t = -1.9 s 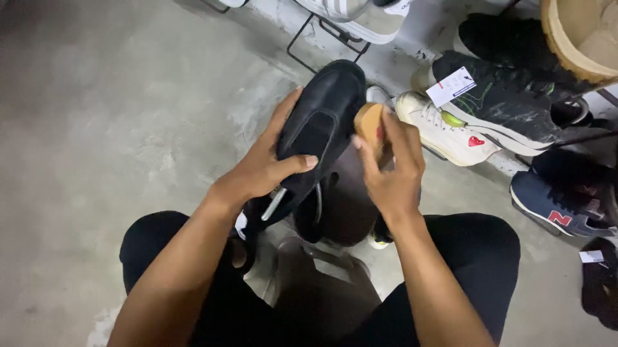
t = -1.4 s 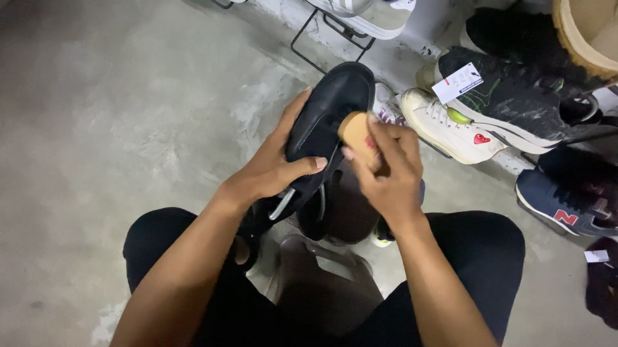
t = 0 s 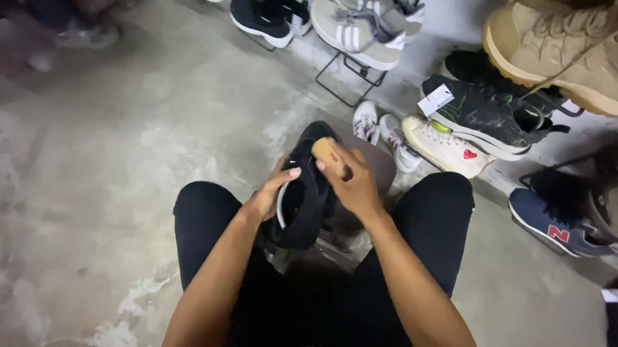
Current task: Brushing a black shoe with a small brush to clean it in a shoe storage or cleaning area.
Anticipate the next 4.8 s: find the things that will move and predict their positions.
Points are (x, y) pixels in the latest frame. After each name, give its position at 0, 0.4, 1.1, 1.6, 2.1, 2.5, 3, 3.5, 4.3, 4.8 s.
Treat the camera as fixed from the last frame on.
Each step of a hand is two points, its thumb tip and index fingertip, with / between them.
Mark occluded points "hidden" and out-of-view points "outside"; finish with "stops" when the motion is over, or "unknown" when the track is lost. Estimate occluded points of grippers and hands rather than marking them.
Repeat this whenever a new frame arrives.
black slip-on shoe with shoe tree: (303, 191) (295, 199) (321, 163) (316, 161) (317, 161) (324, 158) stops
small wooden shoe brush: (331, 158) (324, 181) (357, 143) (336, 150) (346, 148) (355, 148) (356, 140) (349, 150) stops
left hand: (301, 170)/(298, 150) (285, 187)/(280, 162) (318, 160)/(304, 127) (316, 154)/(307, 129) (314, 158)/(307, 130) (320, 162)/(312, 128) (319, 165)/(309, 130) (322, 169)/(311, 127) stops
right hand: (319, 166)/(330, 140) (315, 189)/(323, 163) (355, 147)/(364, 124) (333, 155)/(336, 131) (342, 155)/(349, 143) (350, 153)/(360, 132) (349, 145)/(360, 127) (343, 157)/(352, 133) stops

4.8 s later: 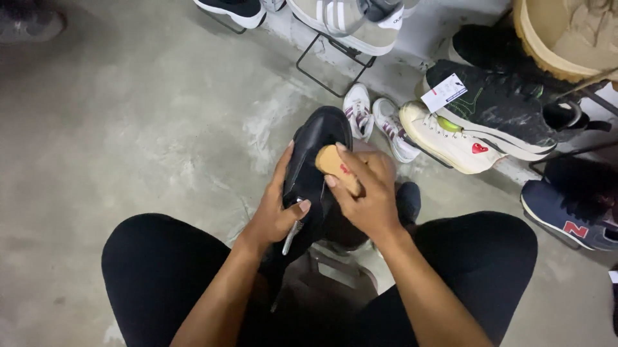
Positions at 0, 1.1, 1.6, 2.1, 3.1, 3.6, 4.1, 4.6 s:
black slip-on shoe with shoe tree: (307, 183) (314, 182) (315, 183) (314, 179) (316, 184) (314, 185) (307, 183) (293, 188)
small wooden shoe brush: (338, 169) (371, 139) (374, 138) (366, 139) (363, 147) (361, 146) (344, 153) (327, 171)
left hand: (309, 200)/(291, 142) (312, 204)/(293, 143) (313, 204)/(292, 143) (311, 203)/(290, 144) (314, 205)/(291, 146) (312, 204)/(289, 146) (304, 202)/(282, 148) (263, 195)/(270, 162)
right hand: (330, 176)/(340, 147) (365, 143)/(380, 122) (371, 141)/(382, 120) (361, 144)/(374, 121) (357, 151)/(371, 126) (354, 150)/(368, 128) (330, 158)/(352, 131) (318, 186)/(330, 158)

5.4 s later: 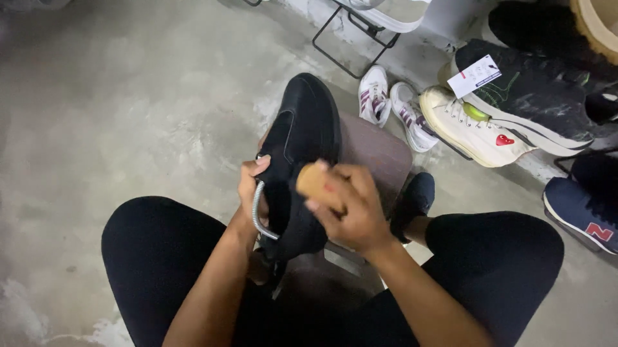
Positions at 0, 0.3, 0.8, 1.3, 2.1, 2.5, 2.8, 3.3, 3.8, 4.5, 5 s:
black slip-on shoe with shoe tree: (297, 162) (296, 158) (284, 153) (294, 160) (294, 160) (295, 164) (297, 162) (303, 167) (307, 170) (310, 176) (309, 178)
small wooden shoe brush: (322, 187) (329, 170) (322, 192) (330, 172) (329, 171) (332, 172) (328, 179) (341, 155) (334, 173) (342, 162) (342, 165)
left hand: (249, 168)/(257, 166) (259, 146)/(262, 122) (238, 143)/(271, 127) (276, 148)/(270, 125) (269, 149)/(264, 127) (276, 149)/(278, 128) (286, 154)/(276, 125) (294, 173)/(275, 126) (301, 178)/(287, 129) (302, 187)/(288, 131) (305, 190)/(292, 136)
right hand: (311, 204)/(324, 174) (318, 187)/(331, 158) (310, 203)/(316, 177) (321, 180)/(330, 158) (319, 180)/(329, 155) (323, 181)/(333, 155) (321, 189)/(327, 166) (338, 159)/(343, 137) (321, 186)/(334, 156) (334, 172)/(345, 144) (334, 173)/(342, 145)

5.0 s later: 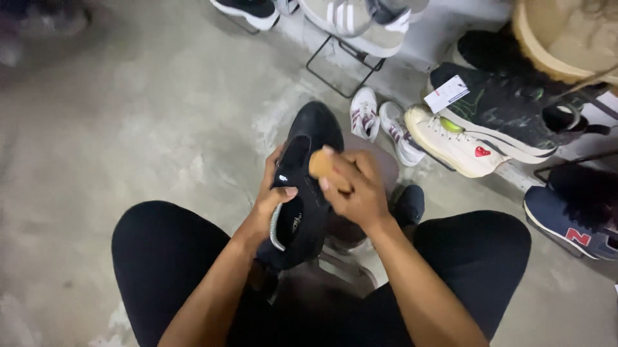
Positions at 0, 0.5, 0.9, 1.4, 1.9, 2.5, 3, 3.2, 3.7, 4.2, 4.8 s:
black slip-on shoe with shoe tree: (301, 183) (310, 190) (306, 181) (291, 106) (301, 100) (304, 99) (300, 95) (301, 97) (290, 101) (280, 95) (273, 81)
small wooden shoe brush: (330, 171) (358, 165) (358, 152) (333, 102) (332, 114) (332, 85) (314, 97) (324, 91) (315, 98) (299, 127) (317, 113)
left hand: (297, 193)/(286, 146) (317, 209)/(290, 140) (311, 198)/(287, 126) (295, 117)/(274, 66) (296, 93)/(283, 66) (296, 89)/(286, 64) (288, 84)/(279, 67) (287, 84)/(275, 67) (278, 73)/(274, 61) (264, 64)/(254, 70) (258, 49)/(238, 64)
right hand: (323, 178)/(329, 152) (355, 167)/(363, 141) (349, 158)/(370, 130) (326, 113)/(338, 81) (323, 124)/(333, 97) (325, 94)/(338, 64) (306, 111)/(317, 78) (316, 103)/(327, 70) (307, 109)/(316, 78) (296, 145)/(297, 122) (291, 136)/(324, 86)

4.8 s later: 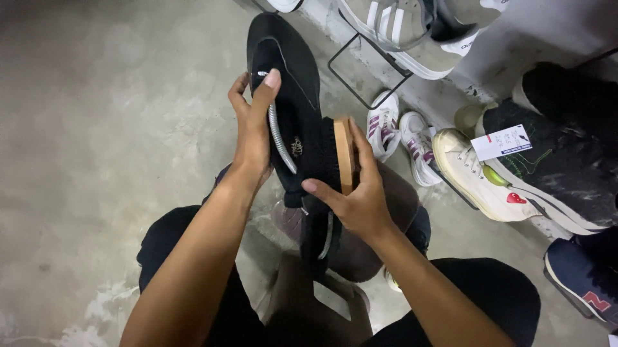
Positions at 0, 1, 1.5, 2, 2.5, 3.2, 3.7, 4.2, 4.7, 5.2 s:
black slip-on shoe with shoe tree: (292, 108) (311, 76) (299, 76) (303, 78) (336, 79) (330, 81) (336, 90) (345, 112) (341, 107) (334, 110)
small wooden shoe brush: (341, 154) (325, 154) (298, 182) (322, 159) (354, 148) (363, 118) (369, 117) (365, 135) (364, 132) (362, 140)
left hand: (279, 74)/(249, 74) (282, 123)/(274, 58) (265, 113)/(270, 85) (255, 132)/(253, 52) (292, 131)/(295, 58) (294, 137)/(297, 65) (289, 125)/(294, 73) (313, 135)/(305, 94) (294, 144)/(297, 67) (294, 156)/(292, 71)
right hand: (306, 182)/(354, 118) (324, 169)/(332, 138) (289, 198)/(289, 170) (321, 174)/(322, 145) (338, 164)/(358, 125) (362, 123)/(382, 89) (366, 127)/(384, 94) (356, 144)/(376, 109) (353, 138)/(370, 104) (357, 150)/(371, 114)

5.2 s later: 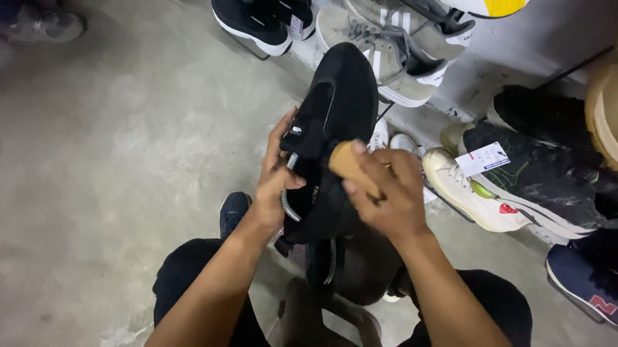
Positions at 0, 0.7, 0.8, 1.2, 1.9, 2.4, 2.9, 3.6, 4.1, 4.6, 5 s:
black slip-on shoe with shoe tree: (326, 142) (335, 149) (332, 148) (340, 147) (334, 145) (339, 148) (337, 150) (332, 153) (329, 151) (330, 146) (327, 146)
small wooden shoe brush: (354, 168) (372, 156) (350, 174) (374, 154) (370, 153) (391, 145) (367, 168) (381, 146) (365, 162) (357, 173) (358, 165)
left hand: (293, 186)/(286, 111) (302, 189)/(296, 115) (299, 187)/(291, 117) (310, 192)/(304, 114) (306, 189)/(297, 112) (314, 200)/(306, 120) (314, 200)/(312, 116) (311, 195)/(310, 122) (312, 194)/(306, 118) (304, 191)/(294, 113) (297, 186)/(289, 112)
right hand: (350, 176)/(359, 145) (366, 165)/(381, 133) (348, 182)/(358, 151) (370, 163)/(385, 130) (364, 160)/(382, 129) (388, 150)/(403, 123) (358, 177)/(372, 145) (377, 153)/(394, 125) (358, 171)/(377, 138) (347, 183)/(361, 149) (350, 178)/(366, 145)

